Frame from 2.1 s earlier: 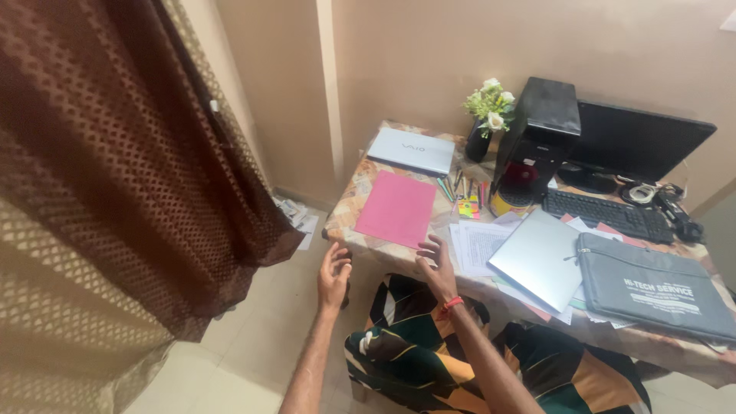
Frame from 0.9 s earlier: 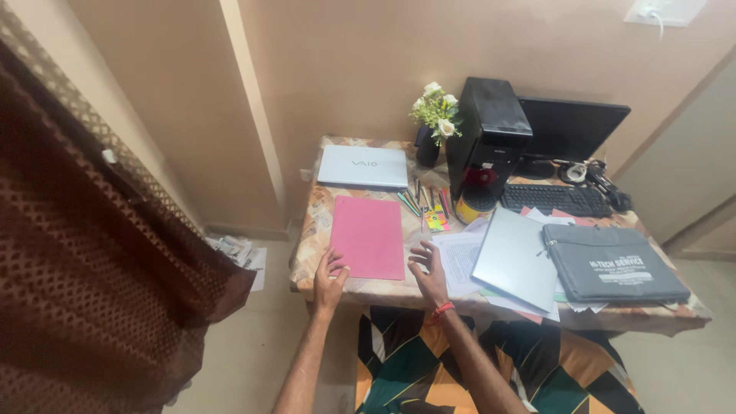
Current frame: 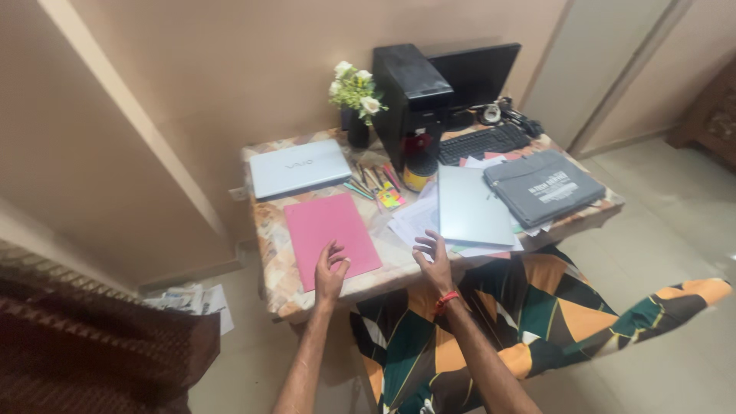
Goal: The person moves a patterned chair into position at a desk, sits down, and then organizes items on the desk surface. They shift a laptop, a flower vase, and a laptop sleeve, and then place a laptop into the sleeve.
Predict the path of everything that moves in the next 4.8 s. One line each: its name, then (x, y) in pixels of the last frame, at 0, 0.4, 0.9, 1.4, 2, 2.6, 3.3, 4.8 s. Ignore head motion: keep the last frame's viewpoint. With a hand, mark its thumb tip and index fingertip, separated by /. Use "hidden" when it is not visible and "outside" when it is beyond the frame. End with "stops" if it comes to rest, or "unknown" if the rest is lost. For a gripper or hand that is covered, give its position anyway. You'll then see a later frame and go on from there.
left hand: (347, 261)/(335, 240) (369, 252)/(358, 231) (367, 249)/(356, 229) (347, 234)/(341, 214) (341, 226)/(337, 207) (342, 221)/(339, 202) (352, 206)/(349, 188) (373, 186)/(373, 172)
right hand: (416, 253)/(427, 232) (437, 249)/(449, 229) (434, 245)/(446, 227) (406, 239)/(420, 224) (396, 235)/(413, 219) (398, 231)/(416, 217) (407, 214)/(422, 201) (425, 195)/(440, 187)

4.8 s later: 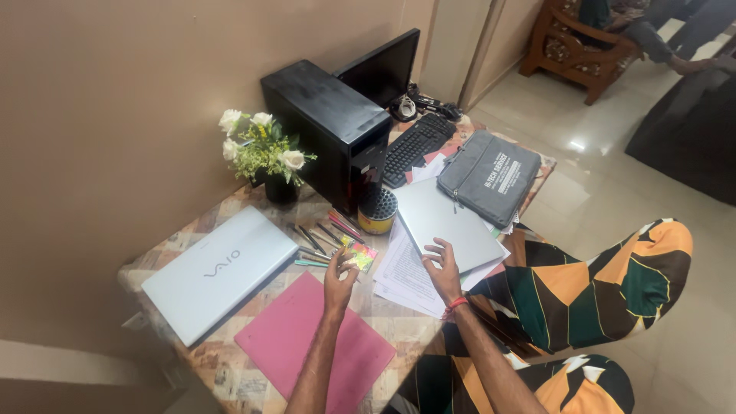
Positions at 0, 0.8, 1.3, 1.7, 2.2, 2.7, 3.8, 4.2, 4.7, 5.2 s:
left hand: (355, 269)/(343, 247) (327, 263)/(316, 244) (310, 258)/(298, 242) (301, 262)/(287, 249) (275, 291)/(258, 278) (231, 303)/(207, 295) (218, 327)/(177, 335) (220, 326)/(179, 334) (224, 320)/(180, 328) (254, 254)/(218, 256)
right hand: (424, 258)/(435, 240) (392, 248)/(401, 230) (369, 234)/(376, 216) (355, 233)/(359, 214) (334, 252)/(334, 232) (298, 256)/(298, 237) (286, 272)/(288, 243) (285, 271)/(287, 241) (291, 269)/(293, 240) (308, 227)/(308, 210)

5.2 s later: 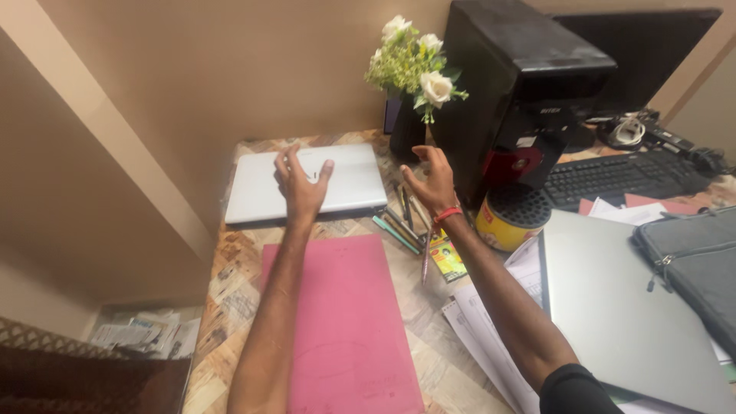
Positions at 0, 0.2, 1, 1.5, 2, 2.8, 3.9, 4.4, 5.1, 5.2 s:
left hand: (331, 164)/(297, 145) (357, 158)/(326, 137) (424, 155)/(396, 133) (453, 146)/(426, 127) (451, 144)/(422, 126) (442, 144)/(418, 124) (521, 155)/(506, 143) (581, 173)/(571, 160) (623, 189)/(609, 166) (623, 186)/(607, 164)
right hand: (405, 168)/(415, 151) (423, 160)/(431, 146) (479, 142)/(484, 130) (516, 135)/(515, 130) (513, 136)/(511, 129) (503, 140)/(501, 134) (590, 150)/(589, 144) (636, 158)/(637, 152) (663, 151)/(664, 147) (666, 150)/(667, 144)

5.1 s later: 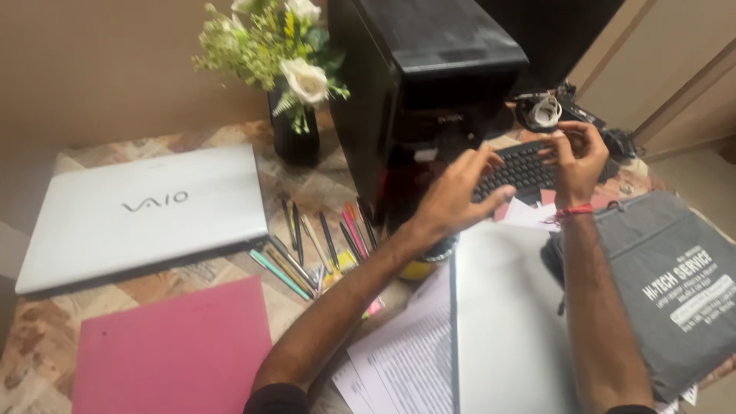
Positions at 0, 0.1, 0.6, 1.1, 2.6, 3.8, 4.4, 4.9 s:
grey laptop sleeve: (661, 287) (661, 287) (661, 287) (661, 287) (661, 287) (661, 287) (714, 299) (716, 293)
left hand: (512, 193)/(497, 162) (512, 189)/(496, 158) (547, 195)/(523, 169) (547, 196)/(524, 169) (502, 220)/(484, 188) (592, 238)/(570, 205) (573, 246)/(567, 219) (579, 243)/(552, 235)
right hand: (558, 132)/(560, 127) (561, 131)/(562, 124) (618, 154)/(621, 145) (614, 144)/(617, 136) (575, 180)/(582, 169) (702, 267)/(711, 260) (679, 288)/(718, 286) (680, 280)/(713, 273)

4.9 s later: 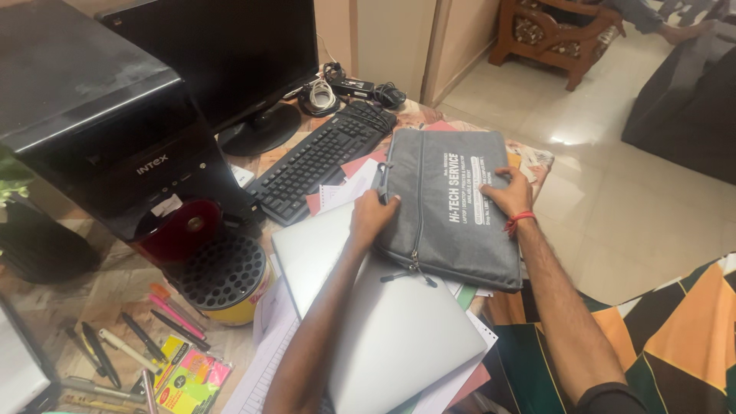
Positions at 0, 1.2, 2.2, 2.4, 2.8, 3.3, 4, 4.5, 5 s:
grey laptop sleeve: (449, 205) (417, 206) (417, 214) (415, 211) (393, 189) (366, 177) (366, 174) (367, 177) (352, 174)
left hand: (396, 198)/(379, 201) (402, 218)/(395, 233) (366, 207)/(370, 202) (366, 203)/(369, 196) (366, 193)/(368, 193) (367, 200)/(354, 195) (372, 209)/(361, 195) (356, 178)/(355, 180) (346, 175)/(341, 183)
right hand: (483, 188)/(499, 172) (442, 170)/(439, 151) (431, 181)/(437, 166) (409, 180)/(415, 168) (394, 182)/(398, 168) (416, 203)/(383, 183) (403, 170)/(393, 168) (386, 189)/(406, 174) (391, 220)/(404, 222)

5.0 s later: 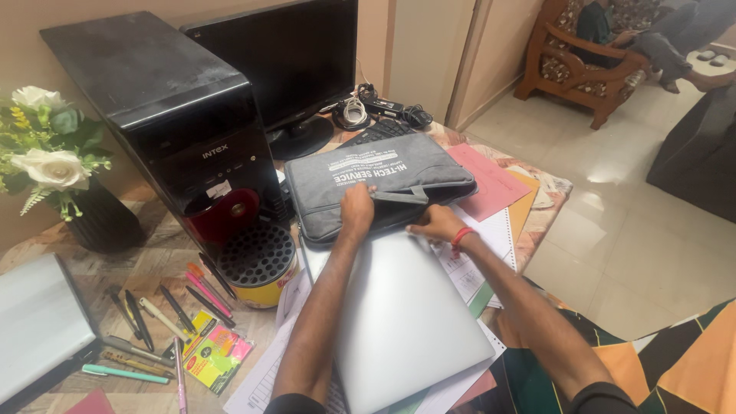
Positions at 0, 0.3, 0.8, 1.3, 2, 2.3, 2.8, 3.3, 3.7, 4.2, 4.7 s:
grey laptop sleeve: (377, 184) (377, 183) (378, 181) (375, 180) (358, 169) (362, 174) (368, 179) (372, 185) (370, 182) (380, 186) (379, 189)
silver laptop: (397, 320) (398, 319) (400, 316) (400, 312) (436, 292) (449, 296) (440, 293) (438, 256) (428, 258) (433, 242) (408, 233)
left hand: (371, 186)/(366, 194) (374, 188)/(369, 194) (393, 220)/(381, 204) (388, 201)/(384, 192) (374, 174)/(373, 166) (373, 183)/(372, 176) (373, 188)/(374, 185) (386, 205)/(385, 199) (383, 207)/(384, 200) (395, 206)/(399, 200) (383, 205)/(388, 201)
right hand: (410, 231)/(423, 234) (395, 240)/(417, 228) (395, 240)/(398, 230) (397, 229)/(400, 232) (461, 220)/(455, 210) (477, 222)/(469, 212) (470, 220)/(464, 219) (499, 216)/(497, 209) (485, 229)/(491, 219) (485, 229)/(501, 222) (445, 207)/(443, 206)

